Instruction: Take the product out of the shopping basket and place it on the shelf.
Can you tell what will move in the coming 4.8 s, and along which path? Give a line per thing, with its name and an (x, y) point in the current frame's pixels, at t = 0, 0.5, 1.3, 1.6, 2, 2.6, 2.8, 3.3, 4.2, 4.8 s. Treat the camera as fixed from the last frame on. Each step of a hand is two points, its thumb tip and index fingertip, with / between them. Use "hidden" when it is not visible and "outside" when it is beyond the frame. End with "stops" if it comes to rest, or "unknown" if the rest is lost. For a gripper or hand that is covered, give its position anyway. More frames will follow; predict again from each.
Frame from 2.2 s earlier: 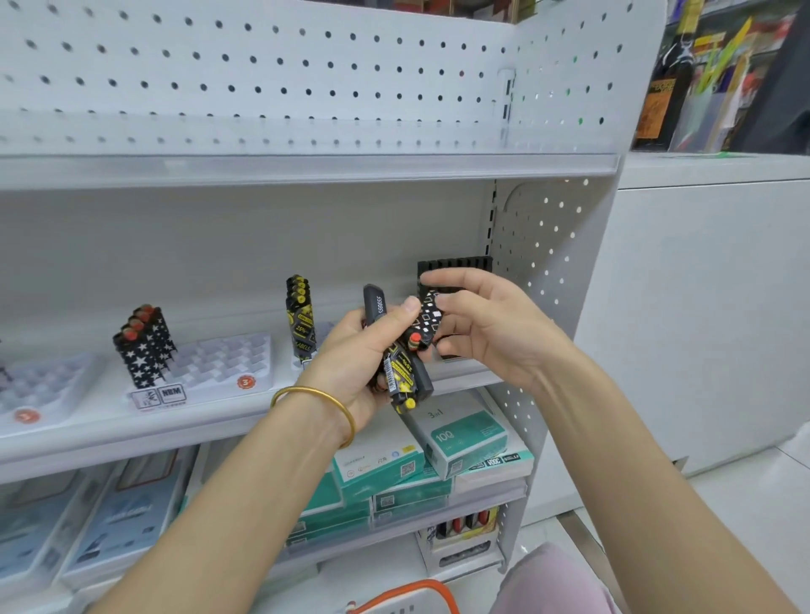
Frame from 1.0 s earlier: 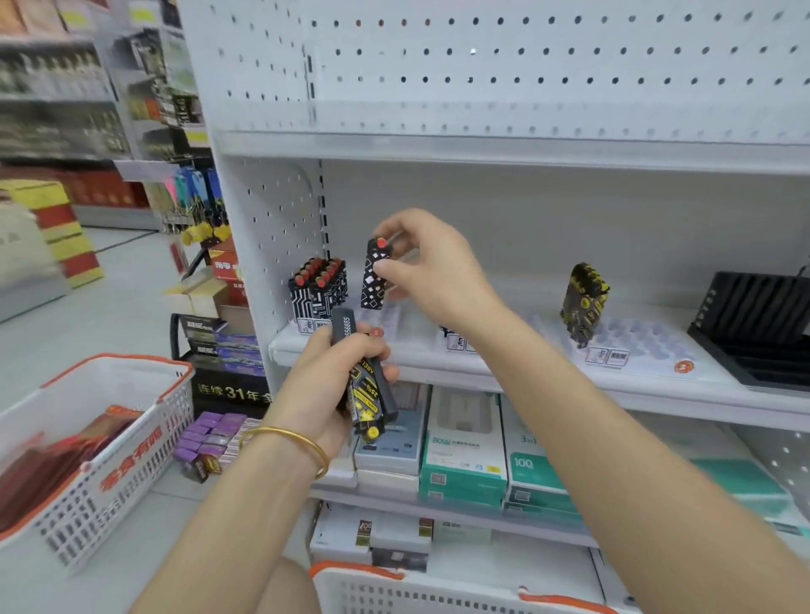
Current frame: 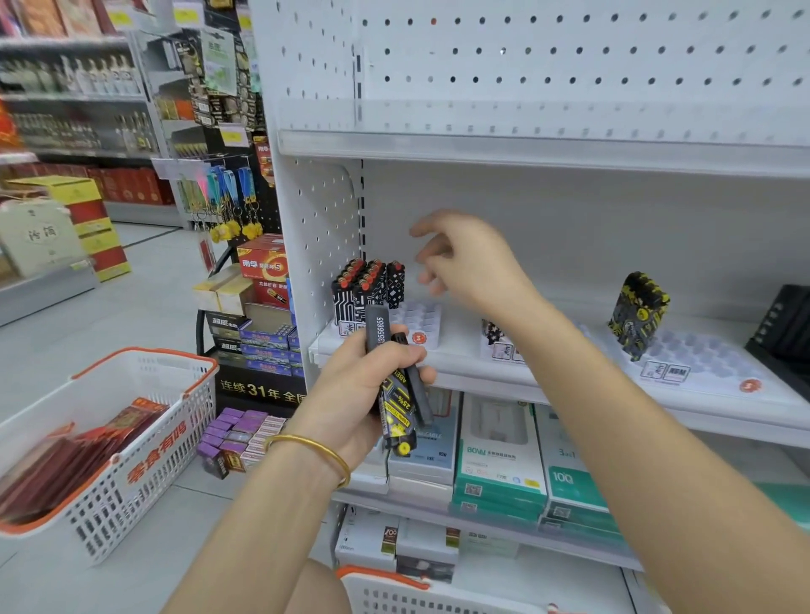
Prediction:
slim black lighter: (418, 391) (536, 375) outside outside outside hidden hidden hidden hidden hidden
slim black lighter: (378, 329) (473, 329) (761, 324) outside outside outside outside outside outside outside
yellow-and-black lighter: (397, 413) (509, 410) (778, 423) outside outside outside outside outside (791, 405) (802, 394)
left hand: (423, 342)/(417, 324) (519, 337)/(514, 319) outside/(797, 331) outside outside outside outside outside outside outside
right hand: (445, 257)/(413, 233) (538, 400)/(540, 360) outside outside outside outside outside outside outside outside

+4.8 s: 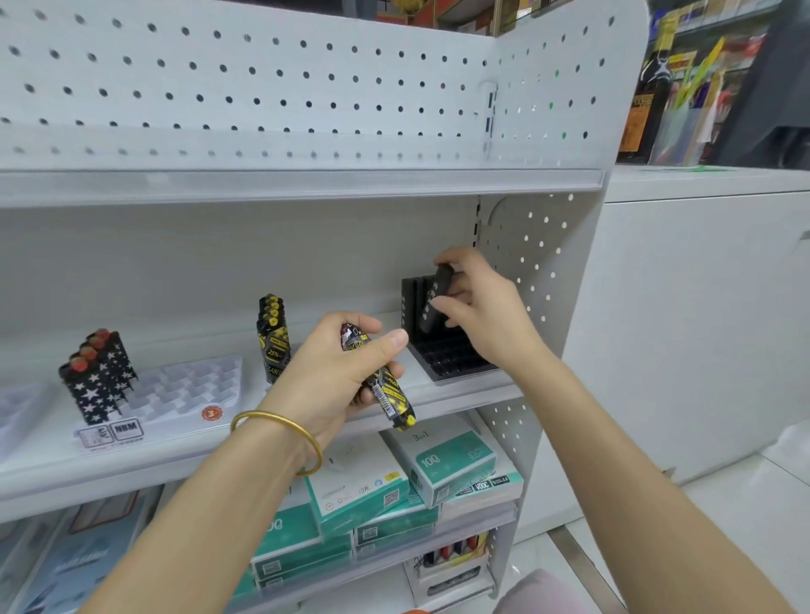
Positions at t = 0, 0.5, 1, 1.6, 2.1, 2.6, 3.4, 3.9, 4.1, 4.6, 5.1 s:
slim black lighter: (437, 299) (420, 311) (421, 310) (406, 312) (396, 300) hidden hidden hidden hidden hidden hidden
yellow-and-black lighter: (383, 384) (382, 394) (383, 401) (380, 399) (378, 383) (387, 352) (296, 342) (273, 351) (272, 354) (254, 340) (254, 340)
black-and-white patterned lighter with red button: hidden hidden hidden hidden hidden (323, 374) (198, 379) (189, 381) (196, 392) (236, 394) (240, 387)
left hand: (403, 328)/(382, 322) (405, 346)/(384, 333) (406, 351)/(385, 337) (399, 350)/(379, 336) (387, 333)/(367, 321) (373, 359)/(369, 362) (231, 382)/(217, 361) (223, 382)/(212, 363) (230, 387)/(229, 360) (256, 385)/(252, 331) (238, 392)/(236, 353)
right hand: (437, 298)/(433, 262) (429, 299)/(423, 276) (420, 294)/(414, 273) (403, 301)/(400, 279) (392, 326)/(397, 328) (390, 353)/(383, 320) (313, 318)/(294, 295) (286, 324)/(259, 307) (281, 325)/(256, 308) (276, 334)/(250, 310) (262, 390)/(242, 365)

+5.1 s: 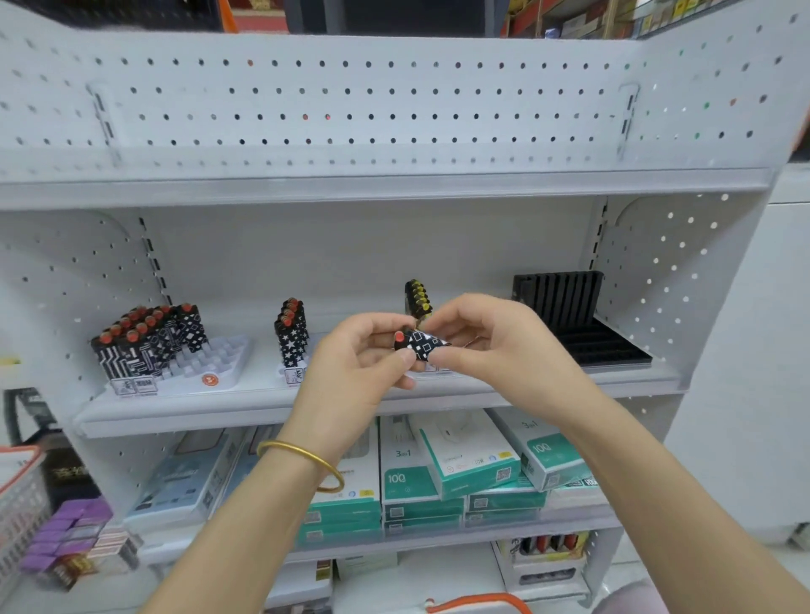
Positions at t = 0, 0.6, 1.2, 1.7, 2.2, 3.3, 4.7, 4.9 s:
black-and-white patterned lighter with red button: (420, 344) (216, 310) (189, 330) stops
slim black lighter: hidden hidden hidden hidden hidden hidden outside (374, 609)
slim black lighter: hidden hidden hidden hidden hidden hidden outside (356, 605)
left hand: (405, 352)/(410, 320) (191, 398)/(206, 370) (174, 415)/(187, 397) (172, 471)/(197, 429) outside outside outside outside
right hand: (424, 352)/(413, 329) (210, 299)/(194, 278) (188, 310)/(176, 298) (232, 346)/(184, 336) outside outside outside (383, 609)/(385, 607)

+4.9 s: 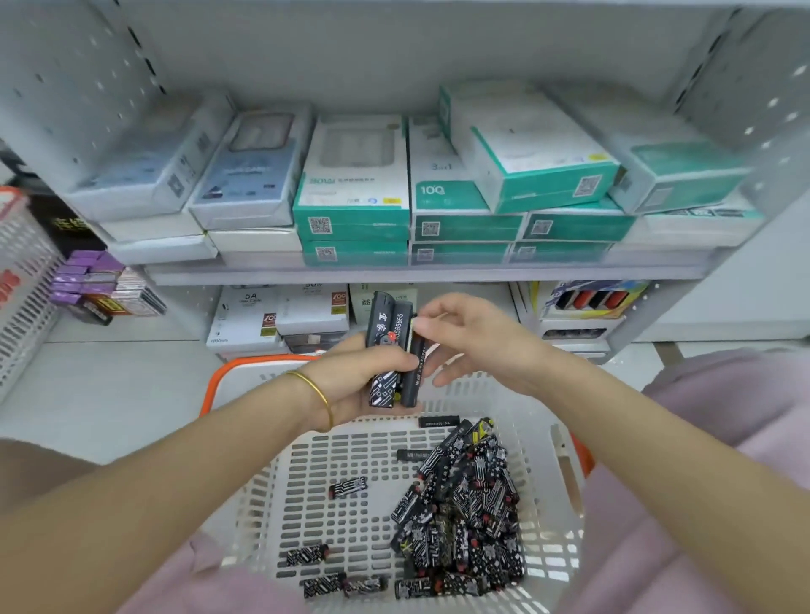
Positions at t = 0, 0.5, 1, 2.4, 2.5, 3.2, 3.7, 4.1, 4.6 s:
slim black lighter: (413, 362) (404, 357) (551, 271) outside outside outside stops
slim black lighter: (400, 325) (362, 293) (434, 230) outside outside outside outside outside outside
slim black lighter: (380, 320) (343, 294) (407, 226) outside outside outside outside outside outside
black-and-white striped lighter with red button: (385, 380) (361, 350) (415, 306) (693, 17) (692, 21) outside outside (706, 4) (706, 14)
left hand: (420, 362)/(425, 343) (394, 331)/(392, 329) (471, 276)/(464, 269) outside outside outside outside outside outside
right hand: (411, 324)/(412, 326) (426, 358)/(443, 345) (557, 274)/(535, 213) outside outside outside outside outside outside

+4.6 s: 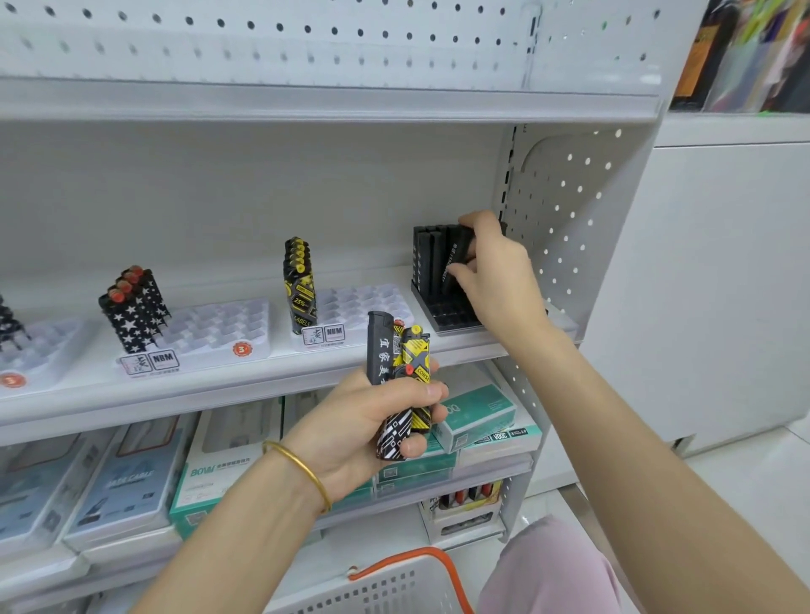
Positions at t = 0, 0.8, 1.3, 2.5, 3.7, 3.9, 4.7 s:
slim black lighter: (380, 347) (349, 345) (276, 355) (257, 347) (260, 364) (259, 364) (261, 343)
yellow-and-black lighter: (415, 353) (385, 345) (349, 260) (302, 273) hidden hidden hidden
yellow-and-black lighter: hidden hidden (324, 368) (333, 343) (329, 267) (329, 266) (314, 279)
yellow-and-black lighter: hidden hidden (298, 351) (280, 349) (295, 359) (299, 358) (335, 347)
black-and-white striped lighter with red button: (396, 424) (372, 426) (296, 438) (289, 431) (278, 446) (280, 445) (286, 423)
left hand: (463, 410)/(449, 374) (413, 404)/(419, 365) (342, 406)/(350, 375) (331, 394)/(340, 359) (322, 400)/(335, 380) (321, 400)/(347, 368) (320, 361)/(325, 334)
right hand: (456, 261)/(462, 220) (395, 279)/(395, 279) (357, 235)/(357, 219) (331, 337)/(328, 316) (339, 253)/(316, 232) (337, 237)/(311, 229) (350, 333)/(359, 335)

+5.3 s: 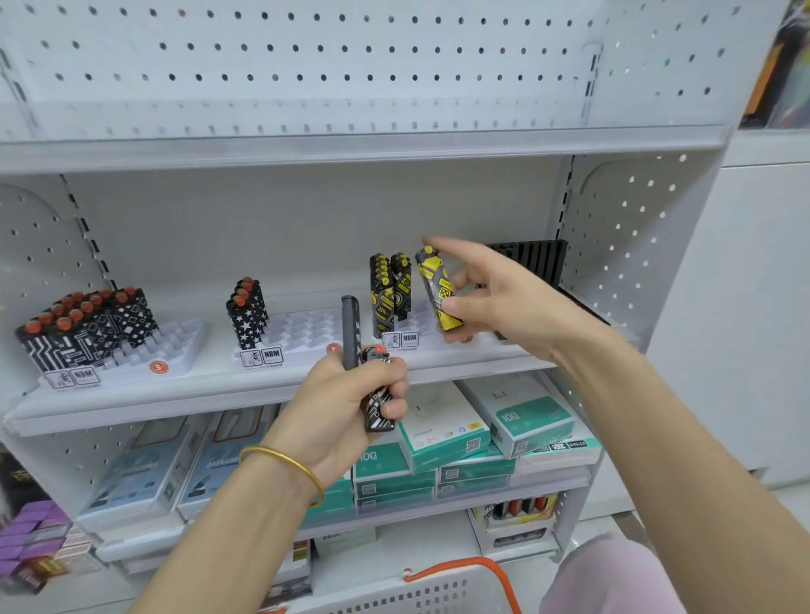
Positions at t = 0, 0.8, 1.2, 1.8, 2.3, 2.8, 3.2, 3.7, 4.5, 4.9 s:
slim black lighter: (351, 334) (358, 347) (357, 347) (382, 347) (297, 360) (117, 390) (84, 418) (95, 415) (103, 414) (218, 393)
yellow-and-black lighter: (439, 290) (403, 288) (405, 293) (404, 288) (404, 288) (404, 288) (404, 288) (404, 288) (404, 288) hidden
black-and-white striped lighter with red button: (377, 395) (385, 401) (384, 400) (406, 398) (350, 385) (169, 303) (114, 313) (100, 323) (109, 329) (109, 329)
left hand: (407, 374)/(394, 359) (411, 380)/(416, 361) (406, 379)/(418, 359) (432, 384)/(441, 362) (347, 379)/(365, 360) (173, 385)/(171, 396) (136, 425)/(128, 425) (142, 422)/(136, 424) (145, 420)/(145, 419) (252, 412)/(271, 398)
right hand: (442, 302)/(421, 239) (416, 257)/(400, 249) (417, 259)/(402, 257) (402, 305)/(395, 321) (364, 365)/(344, 347) (175, 275)/(159, 263) (107, 288)/(97, 281) (78, 298)/(121, 285) (91, 271)/(135, 281) (252, 356)/(235, 348)

